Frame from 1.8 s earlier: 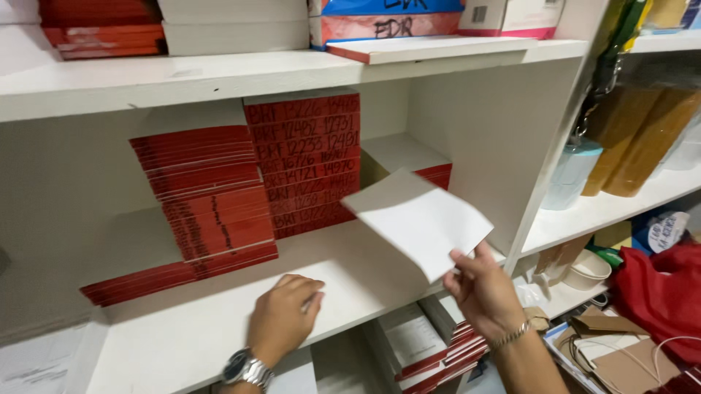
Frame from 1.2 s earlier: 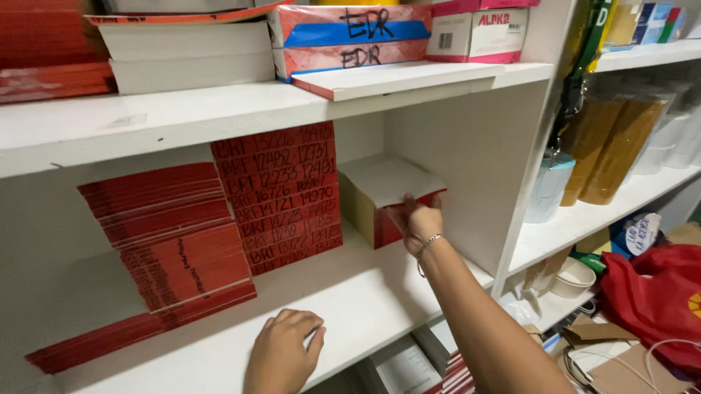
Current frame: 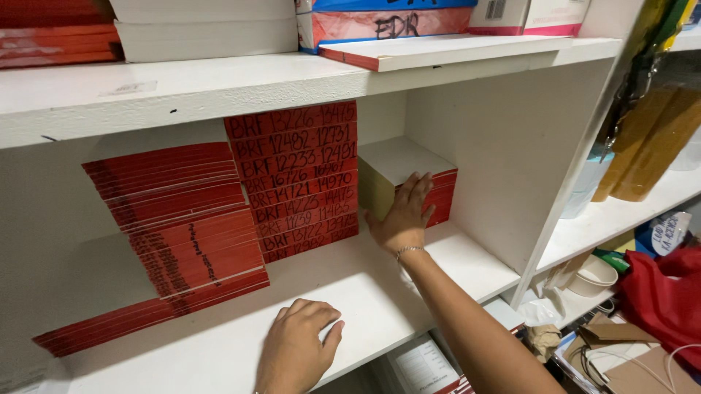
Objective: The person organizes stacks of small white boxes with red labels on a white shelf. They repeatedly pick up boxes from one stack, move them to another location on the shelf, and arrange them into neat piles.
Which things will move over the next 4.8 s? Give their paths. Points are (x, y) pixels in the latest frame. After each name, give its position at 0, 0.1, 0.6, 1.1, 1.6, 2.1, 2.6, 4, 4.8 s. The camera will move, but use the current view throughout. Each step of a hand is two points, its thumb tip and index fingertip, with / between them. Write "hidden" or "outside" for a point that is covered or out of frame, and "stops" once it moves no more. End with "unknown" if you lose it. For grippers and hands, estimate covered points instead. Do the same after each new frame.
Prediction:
white booklet with red spine: (93, 285) (93, 285) (93, 285) (93, 285) (93, 285) (93, 285) (90, 272) outside (464, 197)
left hand: (340, 325)/(338, 319) (340, 325)/(338, 320) (332, 331)/(336, 323) (227, 335)/(228, 329) (113, 321)/(98, 299) (116, 319)/(101, 297) (74, 301)/(97, 293) outside (361, 331)/(353, 307)
right hand: (362, 210)/(417, 176) (363, 216)/(410, 174) (332, 275)/(335, 257) (261, 336)/(261, 316) (255, 341)/(258, 326) (264, 339)/(264, 325) (261, 336)/(261, 328) (232, 393)/(225, 356) (483, 226)/(491, 223)

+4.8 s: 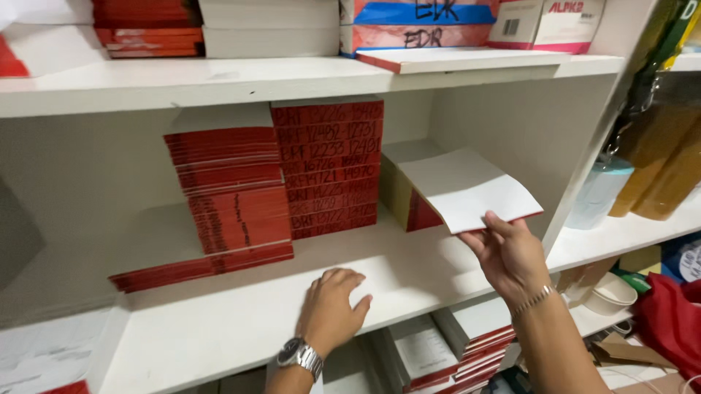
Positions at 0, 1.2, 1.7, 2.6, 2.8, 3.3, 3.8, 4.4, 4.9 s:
white booklet with red spine: (469, 188) (418, 152) (417, 153) (403, 161) stops
white booklet with red spine: (157, 241) (157, 241) (157, 241) (157, 241) (157, 241) (157, 241) (162, 229) (139, 256) (182, 320)
left hand: (369, 298)/(364, 279) (372, 301)/(366, 286) (372, 302)/(366, 287) (182, 289)/(179, 291) (142, 291)/(143, 258) (159, 272)/(147, 256) (136, 267)/(150, 257) (104, 279)/(107, 293) (217, 339)/(216, 336)
right hand: (486, 217)/(493, 214) (413, 180)/(416, 167) (424, 171)/(421, 163) (287, 297)/(284, 287) (278, 298)/(282, 293) (281, 296)/(283, 292) (281, 294)/(284, 292) (279, 296)/(283, 296) (242, 281)/(221, 321)

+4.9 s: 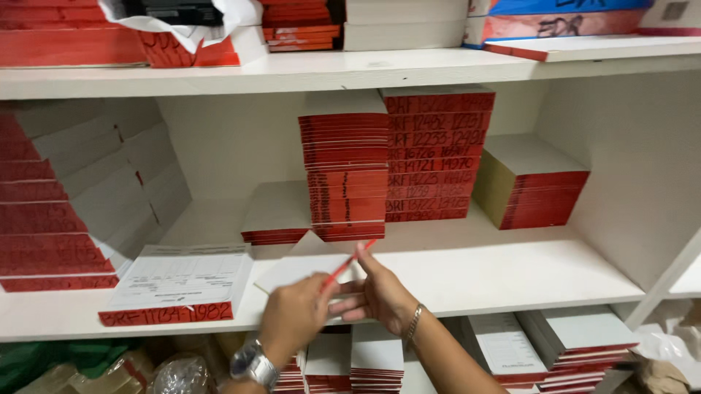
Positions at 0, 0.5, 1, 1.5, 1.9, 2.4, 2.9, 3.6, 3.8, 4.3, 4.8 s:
white booklet with red spine: (309, 266) (366, 278) (485, 257) (603, 165) (569, 146) (554, 147) (536, 149) (531, 144) (530, 142) (530, 150) (530, 150)
left hand: (332, 287)/(330, 286) (380, 330)/(393, 299) (389, 278)/(403, 259) (427, 283)/(423, 269) (426, 281)/(423, 268) (428, 281)/(424, 268) (427, 282)/(424, 268) (428, 282)/(425, 268) (428, 281)/(424, 268) (430, 282)/(423, 275) (333, 248)/(332, 250)
right hand: (360, 242)/(334, 274) (395, 296)/(390, 285) (521, 280)/(515, 261) (613, 195)/(618, 197) (573, 168)/(577, 166) (568, 155)/(571, 161) (528, 169)/(556, 156) (519, 163)/(516, 174) (518, 163)/(518, 177) (511, 201)/(506, 190) (387, 257)/(386, 246)

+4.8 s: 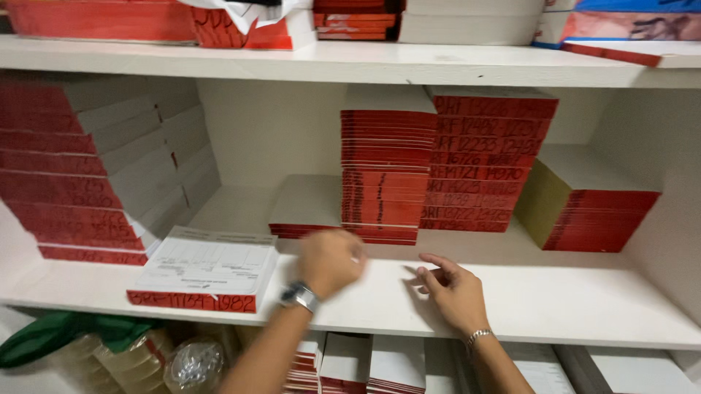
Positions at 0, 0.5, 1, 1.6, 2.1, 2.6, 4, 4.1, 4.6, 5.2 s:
white booklet with red spine: (307, 200) (307, 200) (307, 200) (307, 202) (304, 223) (333, 267) (660, 199) (651, 190) (610, 171) (610, 168)
left hand: (362, 255)/(361, 256) (294, 236)/(289, 216) (298, 229)/(295, 213) (286, 230)/(284, 229) (280, 232)/(277, 232) (354, 290)/(356, 293) (474, 292)/(466, 277) stops
right hand: (420, 271)/(419, 258) (416, 274)/(415, 264) (417, 275)/(415, 267) (418, 273)/(415, 270) (417, 275)/(412, 269) (374, 259)/(343, 284) (665, 219)/(668, 223) (658, 207)/(664, 213) (622, 181)/(624, 190) (544, 221)/(629, 188)

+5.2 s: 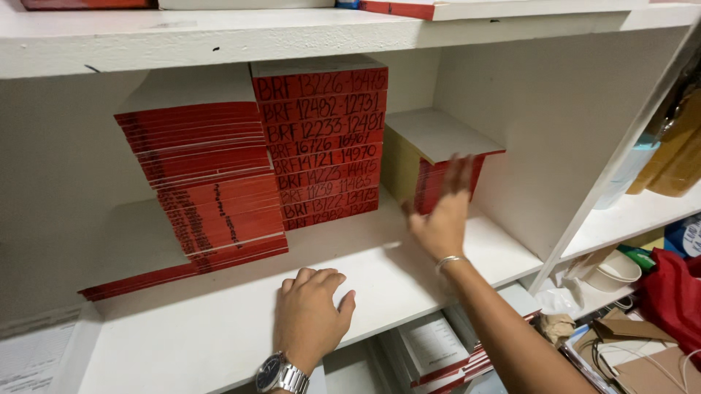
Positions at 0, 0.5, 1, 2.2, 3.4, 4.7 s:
left hand: (351, 294)/(343, 279) (351, 297)/(343, 281) (350, 297)/(343, 282) (349, 298)/(343, 286) (351, 301)/(345, 289) (145, 276)/(146, 258)
right hand: (401, 199)/(460, 152) (385, 207)/(428, 153) (383, 204)/(421, 149) (379, 209)/(434, 160) (400, 226)/(401, 177) (282, 312)/(281, 290)

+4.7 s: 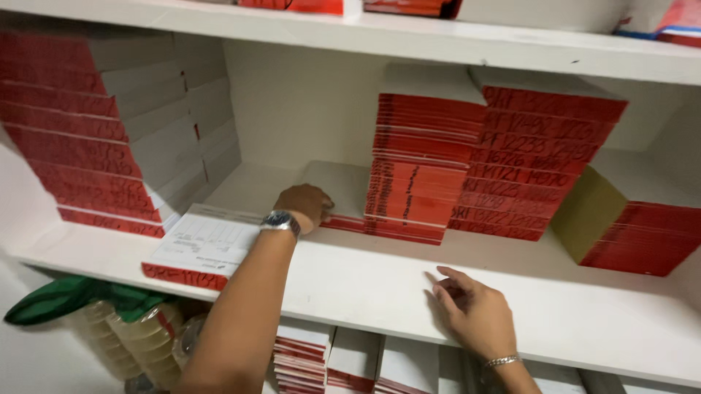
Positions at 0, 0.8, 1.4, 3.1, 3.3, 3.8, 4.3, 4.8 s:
white booklet with red spine: (340, 188) (330, 187) (341, 255) (670, 177) (674, 173) (666, 170) (667, 176) (667, 176)
left hand: (330, 218)/(331, 205) (279, 200)/(303, 185) (359, 293)/(351, 293) (480, 300)/(475, 300) stops
right hand: (438, 290)/(439, 272) (439, 291)/(439, 275) (389, 259)/(370, 272) (674, 201)/outside (657, 210)/outside (576, 229)/(645, 184) (572, 219)/(671, 205) (570, 257)/(579, 243)

